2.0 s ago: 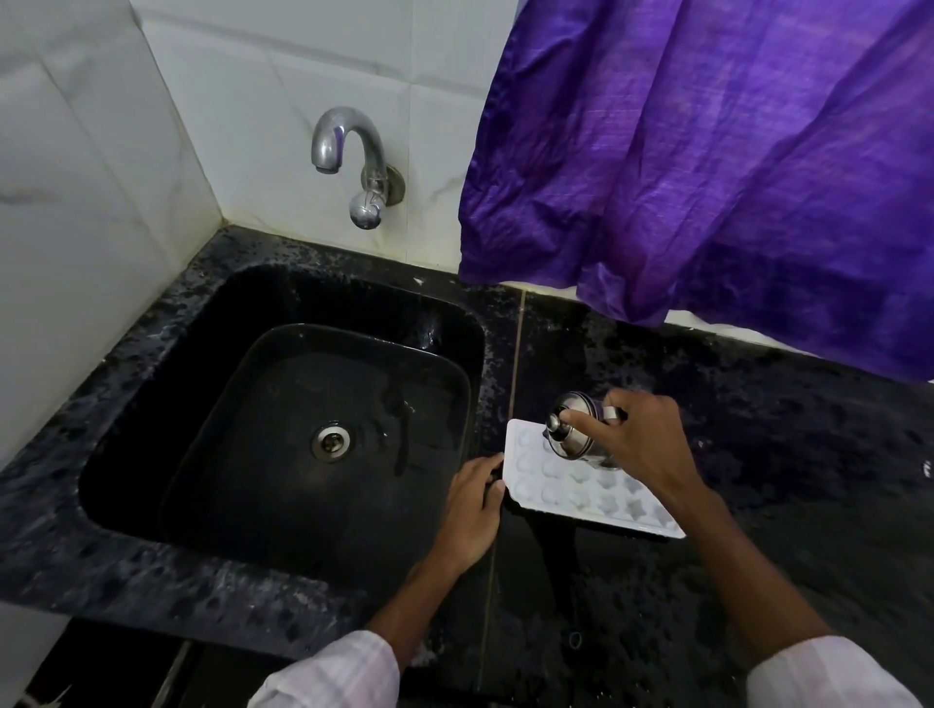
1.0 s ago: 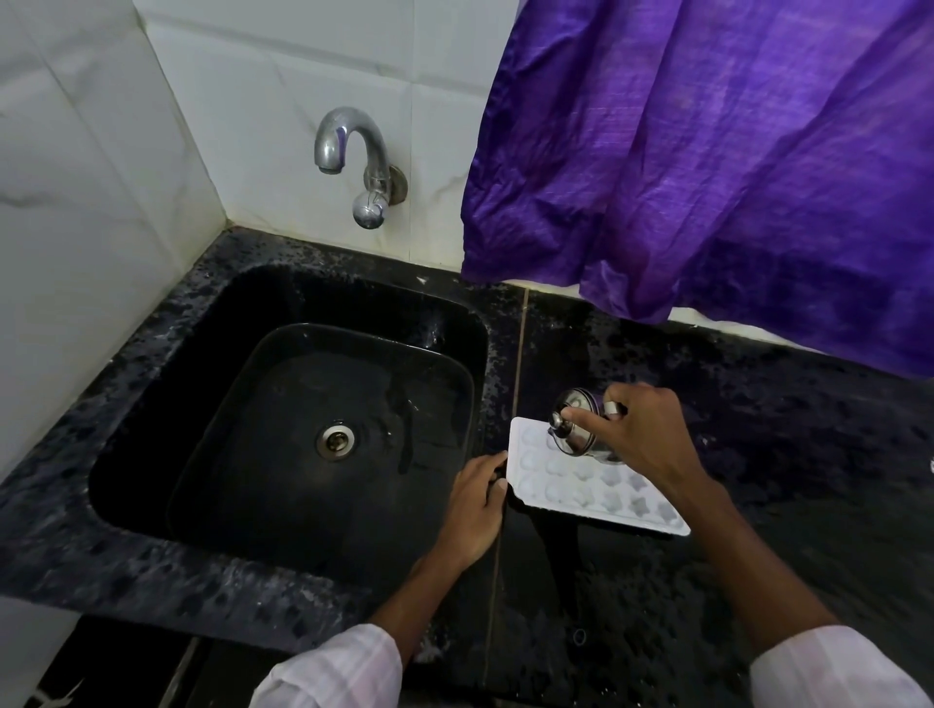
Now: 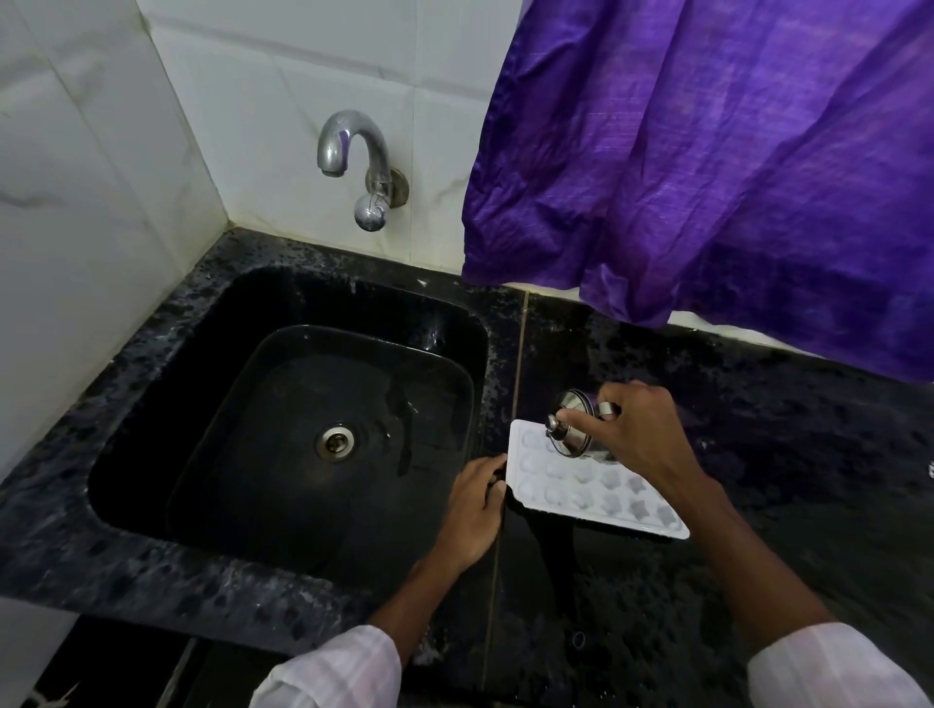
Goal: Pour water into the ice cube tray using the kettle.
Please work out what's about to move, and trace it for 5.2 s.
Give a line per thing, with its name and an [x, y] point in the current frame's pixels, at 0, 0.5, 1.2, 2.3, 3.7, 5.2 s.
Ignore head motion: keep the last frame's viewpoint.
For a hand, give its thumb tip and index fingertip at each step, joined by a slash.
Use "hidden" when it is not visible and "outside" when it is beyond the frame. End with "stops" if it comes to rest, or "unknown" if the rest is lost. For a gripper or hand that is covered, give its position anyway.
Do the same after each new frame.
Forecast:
small steel kettle: [587, 426] [587, 449] [587, 452] [587, 476] [626, 480] [628, 439]
right hand: [562, 417]/[617, 425] [566, 441]/[625, 449] [565, 446]/[624, 453] [564, 474]/[628, 478] [603, 473]/[668, 485] [604, 429]/[667, 442]

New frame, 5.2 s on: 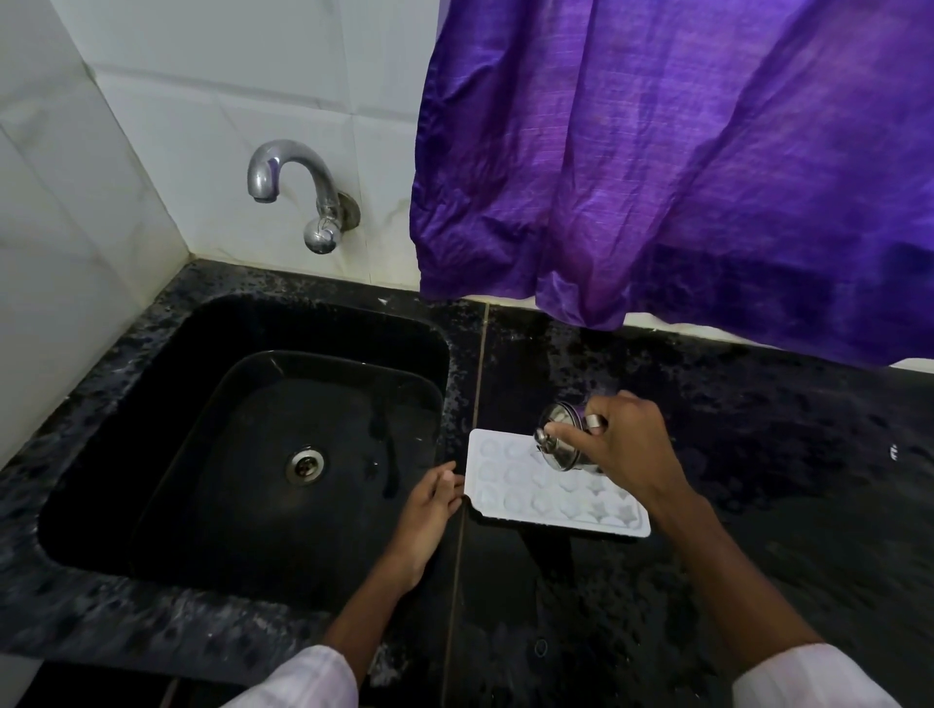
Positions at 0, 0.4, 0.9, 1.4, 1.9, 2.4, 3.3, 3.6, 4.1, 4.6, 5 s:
small steel kettle: [572, 438] [571, 432] [586, 437] [609, 436] [623, 442] [632, 456] [611, 473] [623, 486] [653, 494] [685, 499] [688, 486]
right hand: [550, 430]/[607, 438] [548, 423]/[604, 431] [566, 425]/[619, 436] [588, 427]/[641, 439] [603, 431]/[656, 444] [613, 445]/[668, 459] [591, 464]/[650, 479] [603, 477]/[666, 492] [634, 486]/[701, 507] [666, 489]/[733, 512] [670, 480]/[734, 499]

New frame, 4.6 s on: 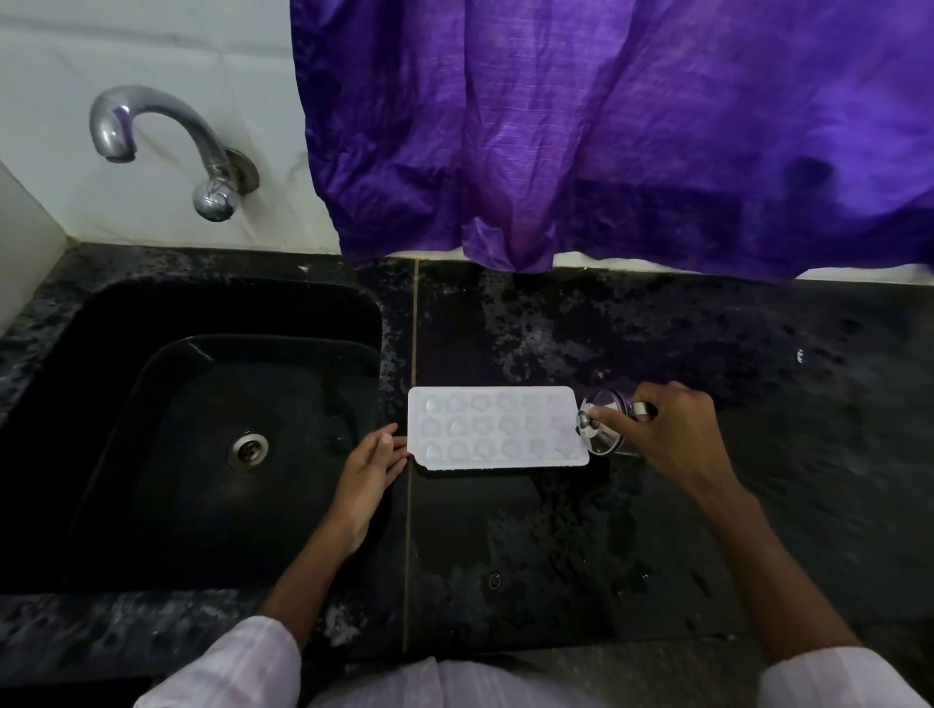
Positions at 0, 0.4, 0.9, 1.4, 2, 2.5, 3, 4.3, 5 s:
small steel kettle: [613, 423] [615, 411] [606, 387] [591, 389] [586, 360] [482, 310] [457, 323] stops
left hand: [388, 436]/[399, 426] [389, 435]/[400, 427] [388, 436]/[401, 427] [388, 437]/[400, 427] [388, 435]/[401, 426] [389, 435]/[399, 427] [391, 438]/[401, 428] [397, 416]/[396, 409] [412, 427]/[410, 416]
right hand: [594, 418]/[653, 428] [599, 408]/[654, 416] [591, 377]/[640, 389] [575, 382]/[625, 392] [618, 316]/[616, 362] [506, 276]/[506, 300] [476, 294]/[484, 311] [590, 411]/[587, 406] [584, 427]/[581, 417]

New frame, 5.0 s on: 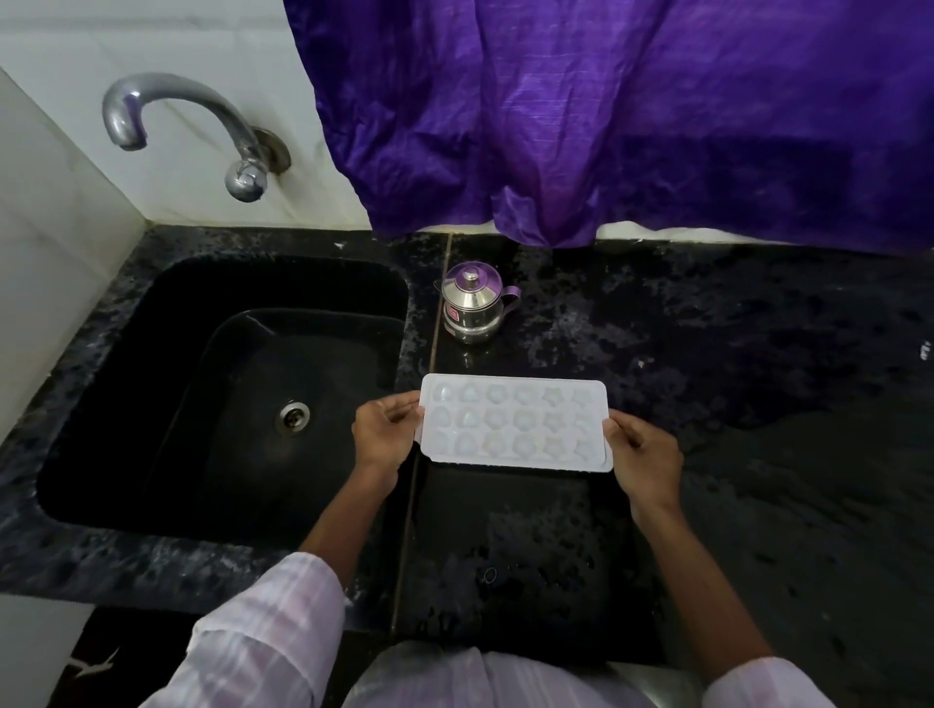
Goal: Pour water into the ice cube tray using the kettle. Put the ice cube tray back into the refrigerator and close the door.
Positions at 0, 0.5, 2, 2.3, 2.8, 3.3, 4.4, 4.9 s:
white ice cube tray: [515, 422] [533, 464] outside outside hidden hidden hidden hidden
left hand: [422, 410]/[421, 398] [437, 427]/[437, 413] outside outside unknown
right hand: [609, 422]/[607, 410] [640, 495]/[637, 480] outside unknown

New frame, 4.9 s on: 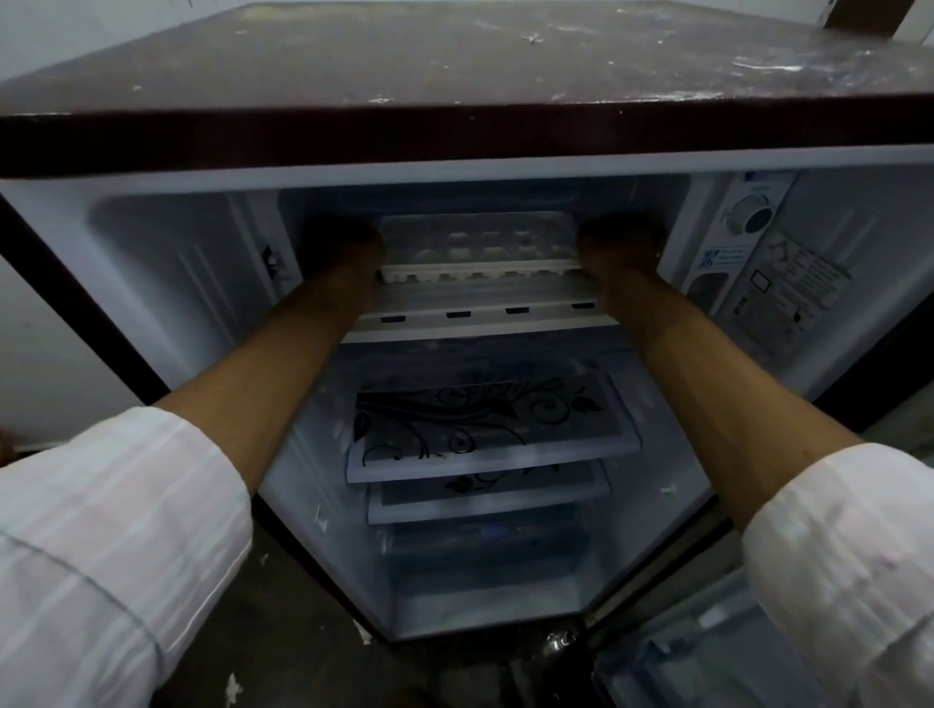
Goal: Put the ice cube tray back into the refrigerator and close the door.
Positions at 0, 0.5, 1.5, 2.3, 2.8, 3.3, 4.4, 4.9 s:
white ice cube tray: [484, 255] [479, 241] [508, 257] stops
maroon refrigerator door: [715, 642] [715, 642] [715, 642] [715, 642] [715, 642] outside [762, 625] [648, 614]

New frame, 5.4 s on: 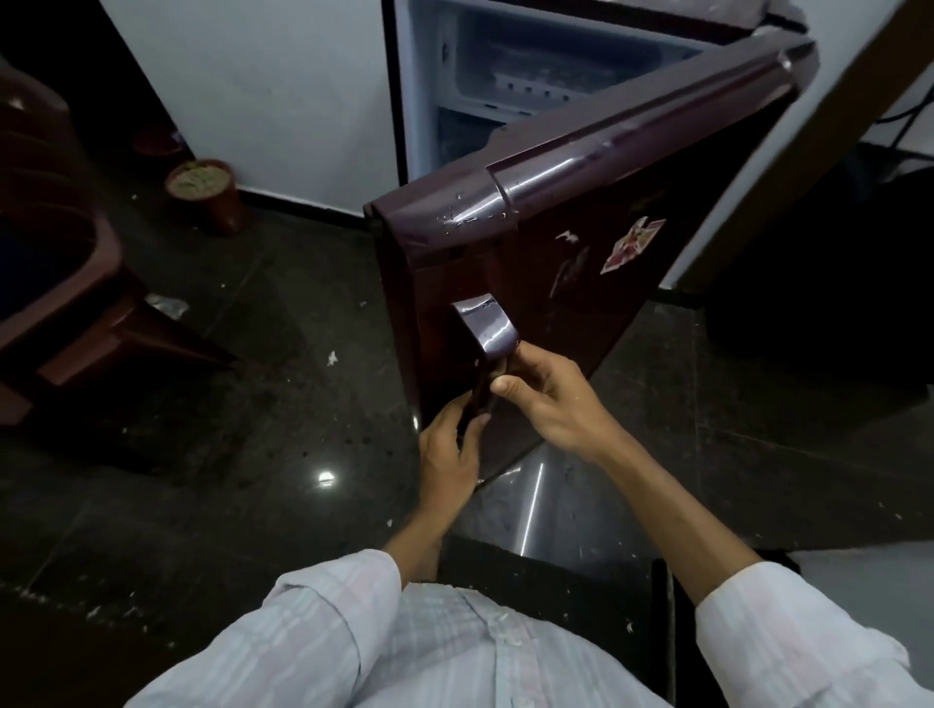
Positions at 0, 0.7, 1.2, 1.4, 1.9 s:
maroon refrigerator door: [562, 270] [565, 219] [562, 192] [566, 191] [572, 201]
left hand: [481, 414]/[476, 394] [392, 275]/[397, 265] [390, 208]/[395, 204] [392, 199]/[398, 194] [395, 196]/[403, 187]
right hand: [493, 378]/[482, 365] [390, 226]/[390, 214] [387, 156]/[390, 144] [390, 146]/[392, 134] [389, 142]/[396, 132]

